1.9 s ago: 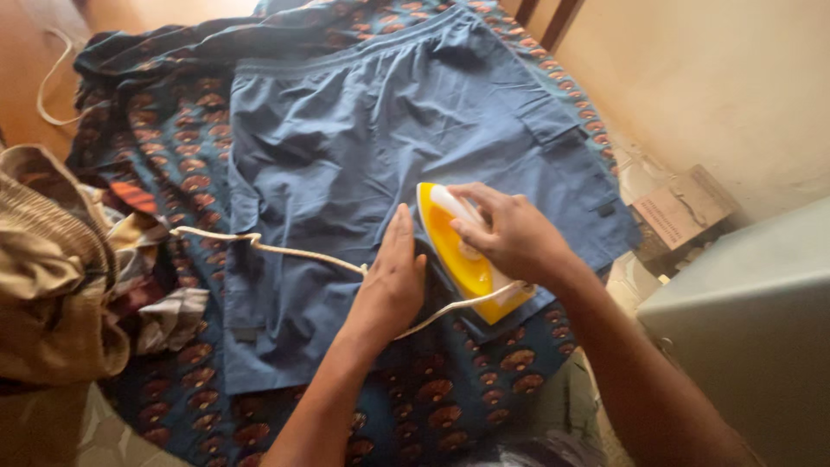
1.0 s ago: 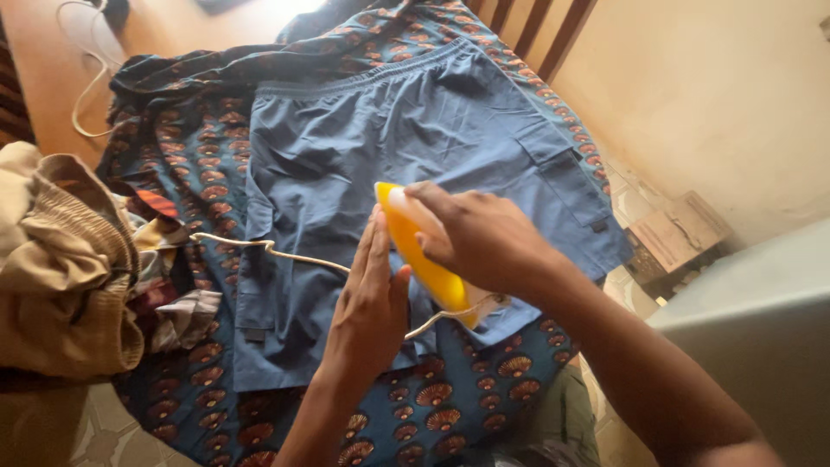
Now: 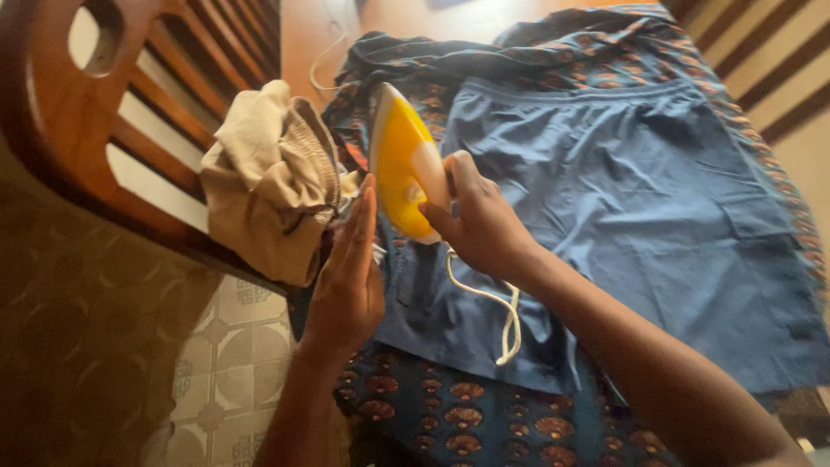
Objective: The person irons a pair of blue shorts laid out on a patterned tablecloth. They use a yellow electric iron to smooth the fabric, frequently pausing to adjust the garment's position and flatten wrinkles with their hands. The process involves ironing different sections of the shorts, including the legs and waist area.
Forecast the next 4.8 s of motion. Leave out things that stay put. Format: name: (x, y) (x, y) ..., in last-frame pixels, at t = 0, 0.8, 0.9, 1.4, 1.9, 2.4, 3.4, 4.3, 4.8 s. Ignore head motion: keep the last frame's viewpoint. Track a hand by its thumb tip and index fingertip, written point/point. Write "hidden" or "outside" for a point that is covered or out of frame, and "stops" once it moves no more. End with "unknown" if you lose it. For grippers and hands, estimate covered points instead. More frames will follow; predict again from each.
yellow and white electric iron: (407, 169) (368, 210) stops
left hand: (368, 255)/(365, 189) (361, 280)/(340, 235) (364, 280)/(344, 237) (373, 289)/(345, 243) (367, 297)/(355, 240) (403, 310)/(402, 255) (588, 278)/(602, 228) (585, 158)/(586, 117) (518, 112)/(508, 93)
right hand: (424, 206)/(445, 177) (359, 255)/(380, 232) (360, 255)/(381, 234) (371, 270)/(381, 231) (378, 289)/(386, 225) (413, 283)/(421, 215) (601, 274)/(631, 213) (624, 180)/(650, 127) (652, 120)/(663, 94)

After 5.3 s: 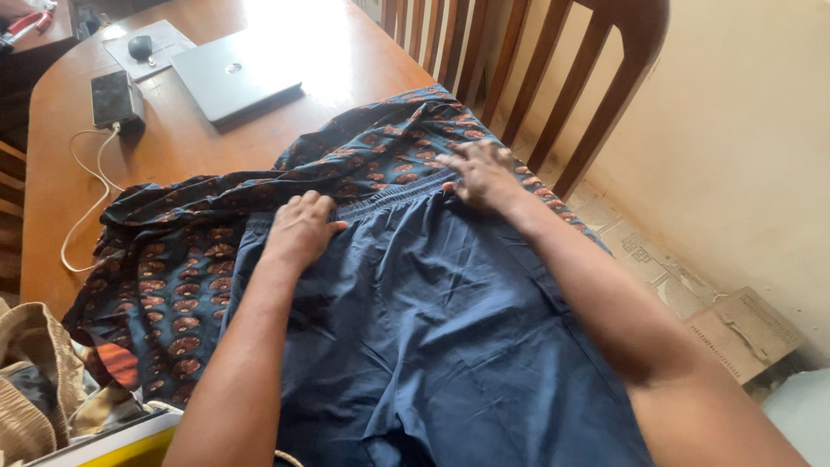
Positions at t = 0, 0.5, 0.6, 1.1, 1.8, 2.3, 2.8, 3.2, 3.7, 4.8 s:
blue cargo shorts: (421, 331) (421, 332) (417, 329) (428, 304) (410, 320) (413, 329) (427, 330) (430, 305) (444, 302) (435, 341)
left hand: (346, 225)/(330, 207) (357, 227)/(342, 200) (357, 219)/(345, 207) (377, 202)/(357, 175) (441, 366)/(437, 299) (414, 397)/(423, 389) (426, 441)/(495, 385) (460, 424)/(514, 395) (558, 400)/(609, 356) outside/(454, 451)
right hand: (450, 191)/(442, 162) (438, 195)/(429, 169) (451, 192)/(434, 174) (464, 171)/(453, 143) (486, 287)/(476, 246) (546, 286)/(551, 247) (544, 307)/(558, 257) outside/(533, 386) (678, 339)/(637, 309) (468, 428)/(417, 395)

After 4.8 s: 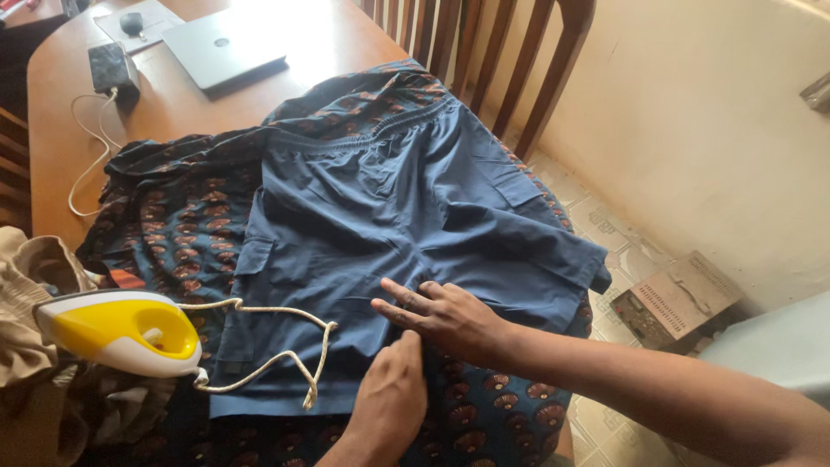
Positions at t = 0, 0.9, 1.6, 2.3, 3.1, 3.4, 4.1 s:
blue cargo shorts: (396, 253) (413, 241) (409, 248) (413, 251) (409, 245) (413, 244) (416, 238)
left hand: (414, 365)/(414, 345) (394, 397)/(392, 368) (305, 421)/(308, 409) (327, 273)/(292, 251) (277, 234)/(260, 217) (285, 188)/(265, 192) (270, 155)/(260, 153)
right hand: (426, 327)/(383, 300) (468, 323)/(430, 300) (478, 346)/(441, 315) (443, 261)/(447, 245) (398, 204)/(391, 190) (385, 175)/(397, 168) (367, 138)/(377, 128)

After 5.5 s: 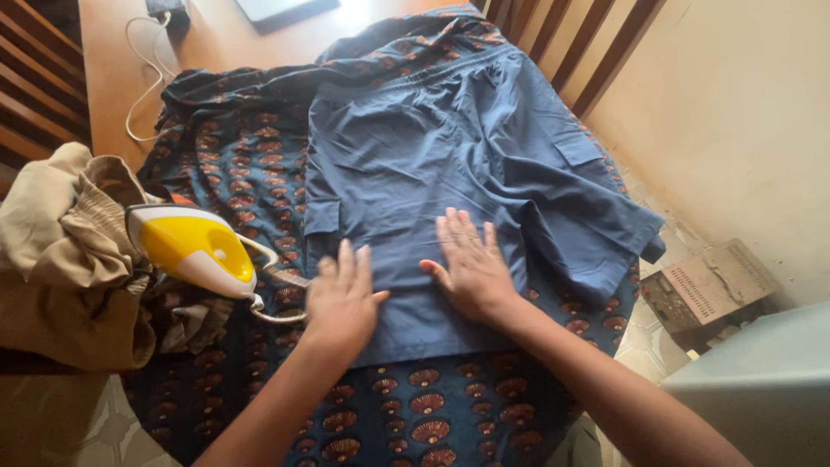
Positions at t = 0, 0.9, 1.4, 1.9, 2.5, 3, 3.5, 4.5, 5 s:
left hand: (384, 293)/(359, 248) (394, 253)/(366, 214) (382, 216)/(366, 194) (385, 183)/(357, 151) (372, 159)/(336, 135) (402, 222)/(369, 187) (414, 265)/(376, 225) (274, 339)/(238, 296) (207, 321)/(181, 288)
right hand: (424, 262)/(444, 218) (420, 259)/(437, 216) (417, 223)/(425, 186) (405, 190)/(422, 152) (398, 160)/(420, 129) (423, 217)/(436, 179) (430, 256)/(452, 212) (329, 308)/(343, 243) (204, 299)/(229, 267)

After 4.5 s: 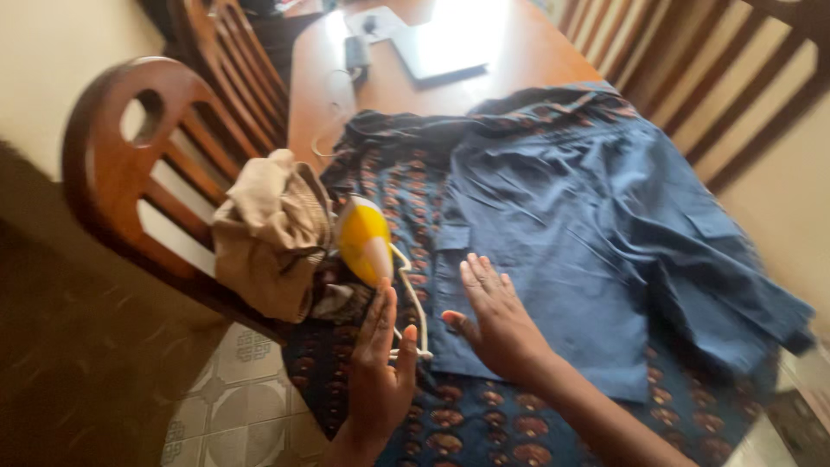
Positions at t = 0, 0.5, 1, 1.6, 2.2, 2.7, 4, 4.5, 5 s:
yellow and white electric iron: (366, 243) (350, 250) (357, 247) (414, 256) (504, 309) (514, 327) (496, 305) (498, 272) (467, 270)
left hand: (412, 325)/(390, 284) (360, 300)/(341, 270) (370, 293)/(360, 272) (437, 333)/(417, 288) (490, 316)/(475, 283) (457, 312)/(453, 273) (453, 303)/(441, 257) (452, 279)/(447, 260) (418, 275)/(416, 265)
right hand: (447, 317)/(467, 264) (356, 283)/(376, 263) (369, 272)/(377, 269) (432, 293)/(440, 267) (504, 294)/(525, 291) (504, 296)/(509, 276) (484, 268)/(494, 261) (486, 233)/(489, 223) (455, 224)/(464, 229)

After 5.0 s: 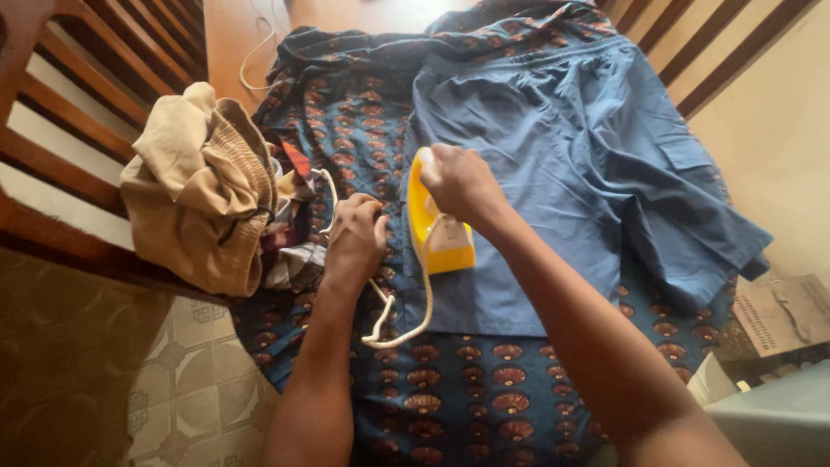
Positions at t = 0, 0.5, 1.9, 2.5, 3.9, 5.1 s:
yellow and white electric iron: (438, 213) (432, 223) (438, 251) (434, 263) (433, 293) (433, 232)
left hand: (383, 219)/(380, 208) (386, 212)/(386, 174) (381, 208)/(384, 173) (381, 210)/(386, 173) (382, 203)/(389, 172) (382, 203)/(379, 165)
right hand: (425, 161)/(434, 166) (410, 173)/(419, 176) (418, 208)/(420, 191) (418, 221)/(417, 203) (418, 251)/(424, 229) (429, 188)/(431, 167)

